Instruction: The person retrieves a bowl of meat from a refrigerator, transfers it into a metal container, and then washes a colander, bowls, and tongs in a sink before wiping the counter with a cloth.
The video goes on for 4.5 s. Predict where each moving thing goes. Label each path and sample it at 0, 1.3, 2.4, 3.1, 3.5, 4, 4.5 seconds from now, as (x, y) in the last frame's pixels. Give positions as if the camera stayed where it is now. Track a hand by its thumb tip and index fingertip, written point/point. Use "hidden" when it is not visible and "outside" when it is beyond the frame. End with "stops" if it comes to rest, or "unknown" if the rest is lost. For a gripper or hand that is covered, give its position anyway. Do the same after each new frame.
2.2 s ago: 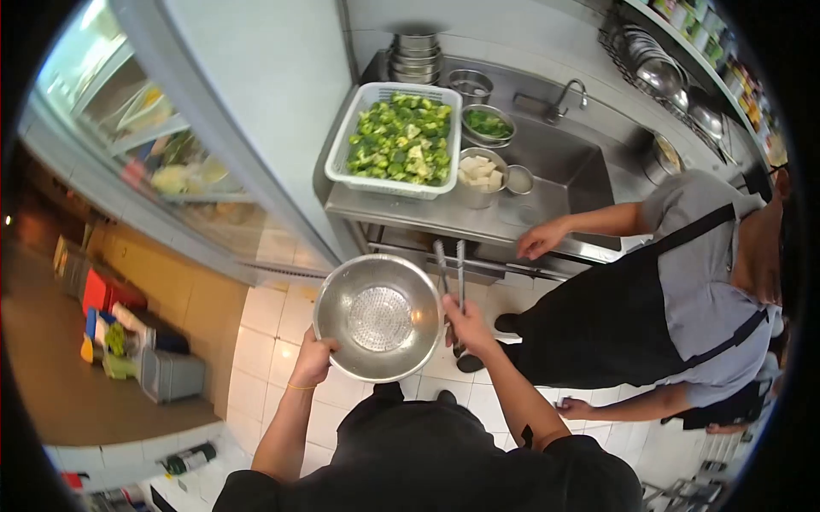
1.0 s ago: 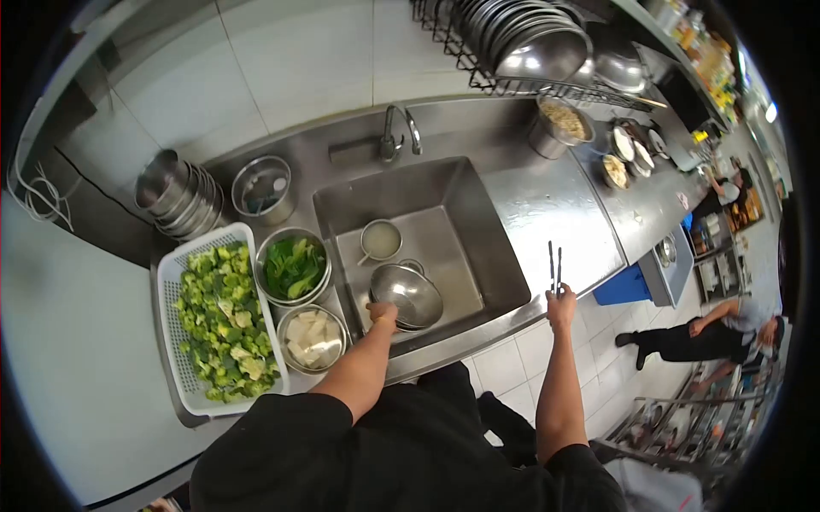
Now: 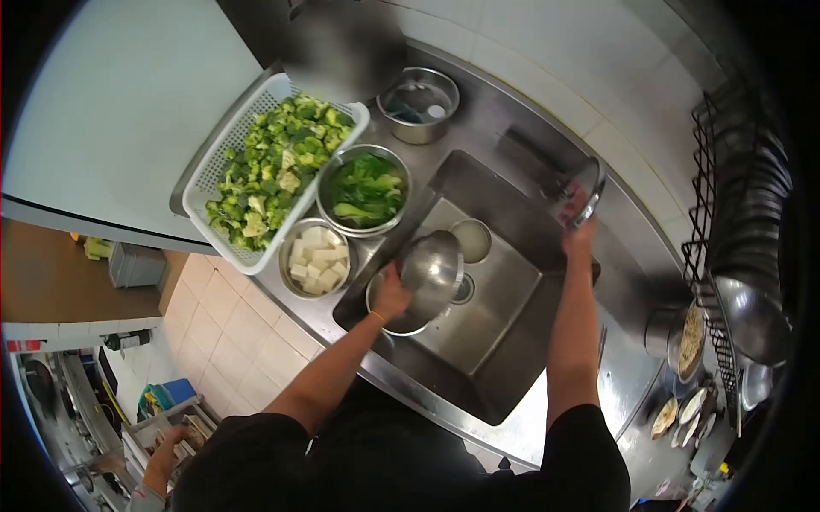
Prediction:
perforated steel colander: (430, 273) (470, 249) (512, 271) (503, 248) (492, 272) (490, 268) (485, 268)
blue and green sponge: (407, 108) (420, 79) (481, 291) (465, 262) (490, 280) (486, 282) (460, 306)
left hand: (404, 283)/(391, 254) (488, 272)/(501, 258) (479, 283)/(482, 255) (476, 262)/(471, 238) (467, 272)/(465, 250) (467, 267)/(466, 249) (457, 273)/(464, 250)
right hand: (580, 192)/(572, 186) (430, 67)/(435, 66) (483, 293)/(489, 280) (475, 266)/(478, 259) (492, 288)/(490, 282) (480, 290)/(478, 284) (469, 310)/(466, 304)

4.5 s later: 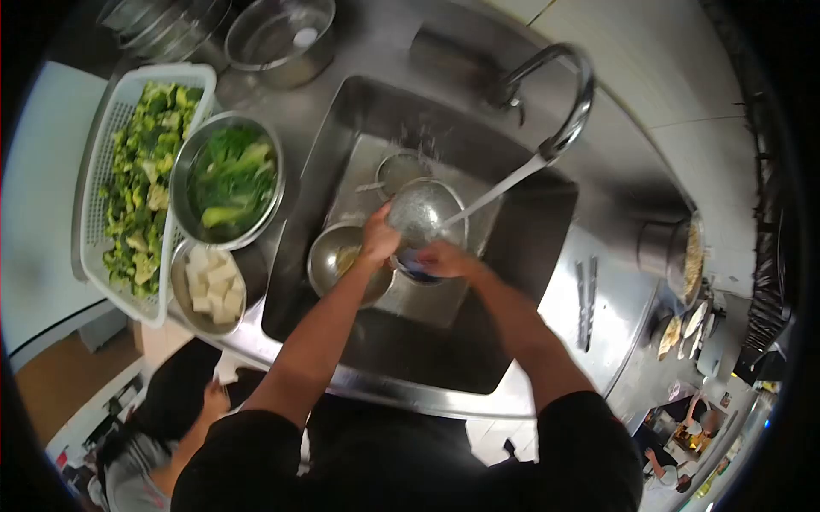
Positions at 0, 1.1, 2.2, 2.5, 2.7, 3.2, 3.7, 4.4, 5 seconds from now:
perforated steel colander: (427, 224) (435, 294) (435, 301) stops
steel mixing bowl: (343, 262) (449, 212) (463, 219) (439, 204) (475, 221) (472, 191) (469, 226) (438, 207) (409, 204)
blue and green sponge: (413, 261) (463, 318) (502, 265) (406, 234) (454, 182) (424, 173) (428, 199) (432, 230) (411, 232)
left hand: (396, 229)/(397, 196) (425, 216)/(429, 178) (435, 227)/(422, 184) (406, 208)/(411, 178) (437, 224)/(436, 196) (428, 200)/(416, 157) (428, 215)/(430, 173) (414, 202)/(407, 178) (372, 204)/(376, 171)
right hand: (424, 264)/(419, 257) (488, 303)/(464, 300) (522, 265)/(512, 253) (415, 244)/(417, 230) (434, 185)/(437, 183) (422, 186)/(431, 169) (453, 192)/(446, 183) (437, 217)/(435, 203) (418, 233)/(417, 226)

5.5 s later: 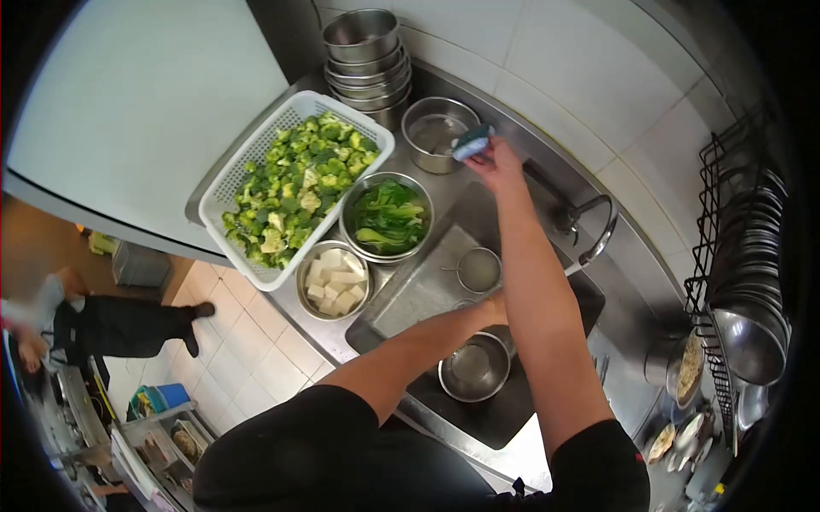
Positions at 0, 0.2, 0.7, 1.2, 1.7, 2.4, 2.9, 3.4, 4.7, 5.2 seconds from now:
perforated steel colander: (474, 367) (474, 367) (474, 367) (468, 377) (500, 300) (561, 345) (604, 431) (508, 347) (493, 300) (438, 357)
steel mixing bowl: (494, 288) (497, 290) (503, 293) (488, 312) (575, 318) (585, 399) (619, 397) hidden hidden (443, 340)
steel tongs: (601, 371) (601, 371) (601, 371) (601, 371) (601, 371) (601, 371) (595, 381) (521, 349) (520, 321) (595, 355)
blue and green sponge: (471, 142) (450, 137) stops
left hand: (533, 303)/(544, 293) (528, 298)/(539, 284) (500, 318)/(505, 321) (454, 343)/(451, 326) (473, 300)/(470, 288) (543, 298)/(542, 303) (600, 381)/(610, 393) (475, 346)/(471, 328) (454, 281)/(460, 272) (394, 342)/(398, 344)
right hand: (488, 131)/(479, 129) (496, 135)/(484, 134) (515, 320)/(540, 297) (505, 341)/(496, 336) (571, 351)/(599, 323) (567, 429)/(596, 425) (598, 410)/(615, 401) (534, 393)/(545, 387) (531, 359)/(545, 347) (599, 404)/(595, 399)

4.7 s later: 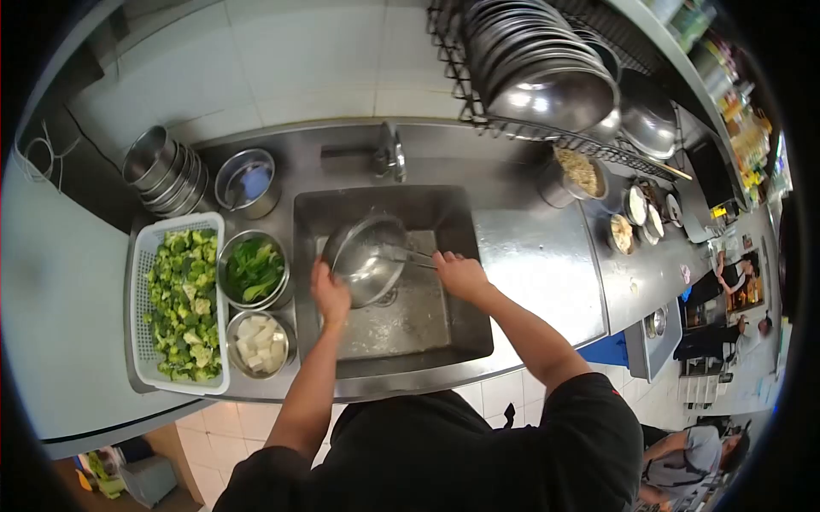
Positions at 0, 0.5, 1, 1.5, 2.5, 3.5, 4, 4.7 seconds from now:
perforated steel colander: (366, 260) (369, 332) (384, 352) (370, 349) (336, 374) (499, 430) outside hidden
steel mixing bowl: hidden (359, 317) (372, 338) (362, 334) (351, 350) hidden hidden hidden
steel tongs: (413, 257) (483, 225) (476, 237) (417, 230) (466, 80) hidden hidden hidden
left hand: (331, 272)/(330, 262) (329, 348)/(332, 346) (340, 367)/(342, 366) (325, 355)/(327, 351) (320, 355)/(312, 358) (512, 388)/(528, 375) outside unknown
right hand: (438, 273)/(441, 256) (520, 254)/(516, 254) (546, 298)/(520, 313) (471, 278)/(463, 272) (416, 42)/(463, 47) outside outside outside

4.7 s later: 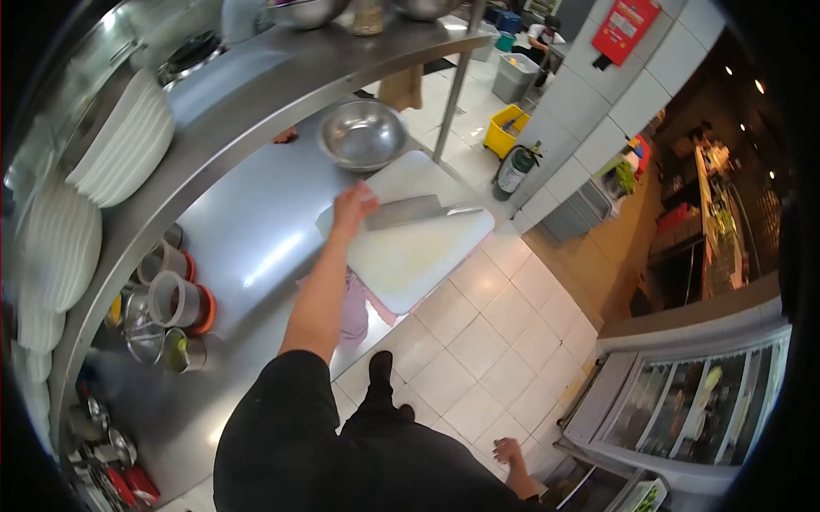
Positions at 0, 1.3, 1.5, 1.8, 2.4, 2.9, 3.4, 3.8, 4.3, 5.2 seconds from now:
shiny steel colander bowl: (143, 335) (133, 353) (136, 397) (325, 493) outside outside outside outside outside outside
slim metal tongs: hidden (127, 371) (126, 419) outside outside outside outside stops
left hand: (361, 181)/(367, 184) (138, 381)/(134, 372) (130, 423)/(125, 412) (274, 503)/(277, 498) outside outside outside outside outside outside
right hand: (492, 439)/(491, 444) (429, 504)/(431, 506) (424, 511)/(426, 511) outside outside outside outside outside outside outside

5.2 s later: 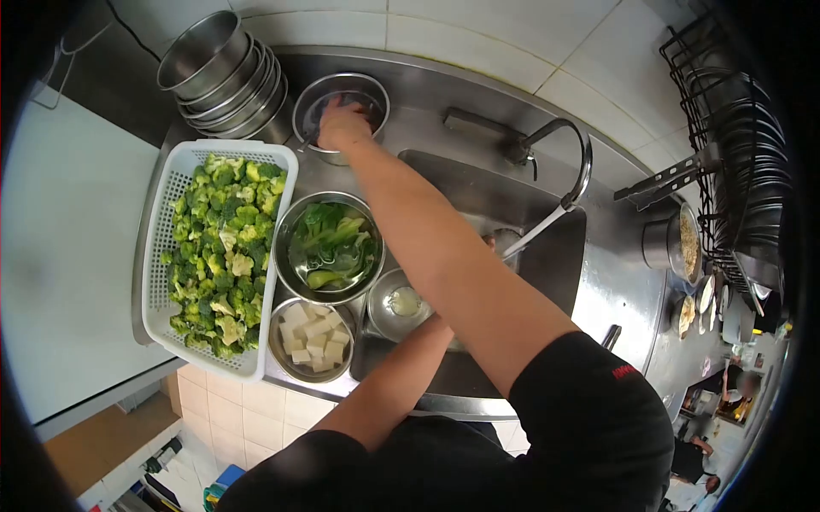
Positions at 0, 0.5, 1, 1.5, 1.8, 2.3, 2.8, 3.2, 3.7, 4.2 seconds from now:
blue and green sponge: (336, 113) (332, 93) (469, 267) (476, 224) (469, 268) (481, 226) (469, 234) (474, 275) (483, 269) (486, 234)
shiny steel colander bowl: (505, 248) (432, 240) (507, 265) (515, 252) (501, 245) (504, 260) (505, 258) (484, 255) (521, 242) (518, 258)
left hand: (509, 272)/(499, 236) (476, 262)/(473, 243) (479, 264)/(486, 252) (499, 255)/(496, 242) (476, 250)/(477, 227) (489, 250)/(485, 226) (473, 256)/(474, 235) (462, 249)/(469, 226) (489, 248)/(507, 215) (487, 269)/(483, 253)
right hand: (321, 133)/(345, 93) (337, 94)/(344, 90) (480, 275)/(484, 266) (498, 214)/(498, 214) (487, 254)/(486, 247) (494, 241)/(485, 230) (489, 244)/(495, 234) (481, 285)/(472, 271) (480, 256)/(477, 256) (508, 237)/(519, 228)

